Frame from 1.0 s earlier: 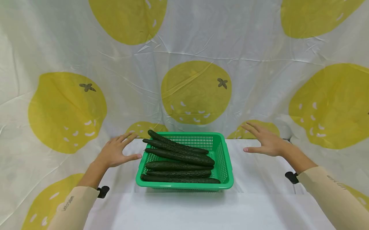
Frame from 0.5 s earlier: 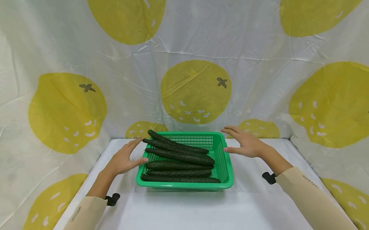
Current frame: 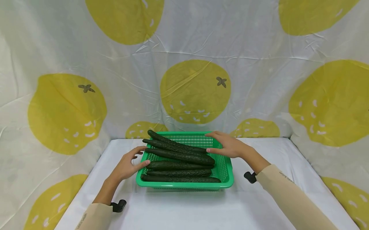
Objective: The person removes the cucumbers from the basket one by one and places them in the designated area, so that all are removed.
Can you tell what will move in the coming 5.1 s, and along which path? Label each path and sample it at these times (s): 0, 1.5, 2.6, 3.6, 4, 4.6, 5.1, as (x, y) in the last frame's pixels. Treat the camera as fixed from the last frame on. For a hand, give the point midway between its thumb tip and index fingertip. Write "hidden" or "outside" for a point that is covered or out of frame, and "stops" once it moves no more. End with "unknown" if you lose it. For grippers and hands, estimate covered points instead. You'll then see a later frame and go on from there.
dark green cucumber: (176, 145) (176, 144) (176, 142) (177, 139) (180, 137) (188, 135) (211, 136)
right hand: (202, 143) (191, 149) (189, 151) (187, 142) (188, 139) (199, 135) (222, 136)

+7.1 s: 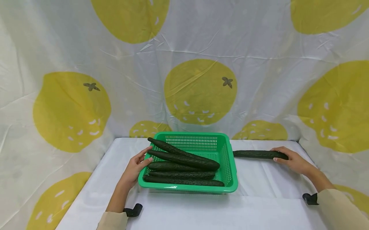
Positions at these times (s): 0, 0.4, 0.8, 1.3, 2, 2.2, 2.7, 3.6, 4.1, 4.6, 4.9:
dark green cucumber: (264, 154) (265, 157) (264, 164) stops
right hand: (269, 155) (269, 153) (259, 144) (230, 138) (198, 138) (195, 141) (190, 147) (191, 156) (190, 156) (189, 152) (191, 149)

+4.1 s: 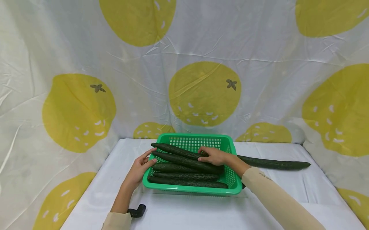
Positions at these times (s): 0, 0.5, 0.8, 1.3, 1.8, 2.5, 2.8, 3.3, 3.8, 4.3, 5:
dark green cucumber: (182, 152) (182, 149) (183, 147) (183, 146) (185, 144) (207, 142) (219, 146) (240, 151) (263, 155) (276, 161) (275, 171)
right hand: (194, 158) (193, 153) (194, 150) (195, 148) (198, 145) (222, 145) (234, 149) (254, 153) (277, 159) (292, 165) (284, 172)

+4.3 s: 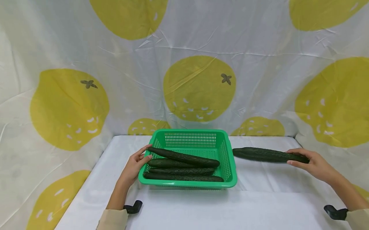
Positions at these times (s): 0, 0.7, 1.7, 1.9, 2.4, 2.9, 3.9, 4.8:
dark green cucumber: (270, 155) (271, 164) stops
right hand: (285, 158) (278, 165) (274, 160) (272, 155) (248, 142) (220, 140) (187, 154) (186, 159)

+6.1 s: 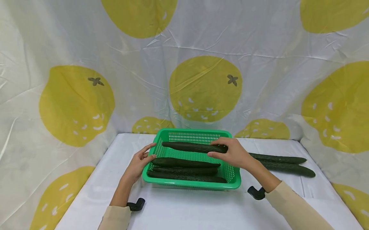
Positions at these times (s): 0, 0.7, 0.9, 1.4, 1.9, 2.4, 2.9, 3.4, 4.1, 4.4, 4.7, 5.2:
dark green cucumber: (195, 148) (231, 151) (240, 153) (257, 158) (270, 165) (276, 173) (275, 175) (279, 177) stops
right hand: (206, 151) (241, 156) (250, 158) (266, 163) (277, 170) (282, 177) (278, 176) (276, 165) (246, 149) (231, 145) (219, 146) (201, 150)

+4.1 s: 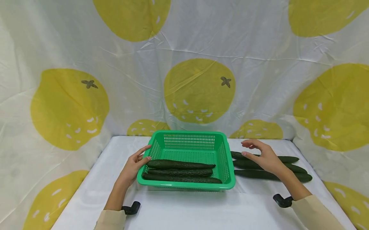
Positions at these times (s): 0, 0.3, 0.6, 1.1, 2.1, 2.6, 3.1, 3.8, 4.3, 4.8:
dark green cucumber: (180, 165) (180, 165) (180, 165) (180, 165) (180, 165) (179, 165) (180, 164) (180, 161) (181, 160) (185, 153)
right hand: (240, 150) (225, 146) (214, 147) (196, 152) (184, 162) (185, 166) (184, 167) (185, 162) (187, 161) (194, 155)

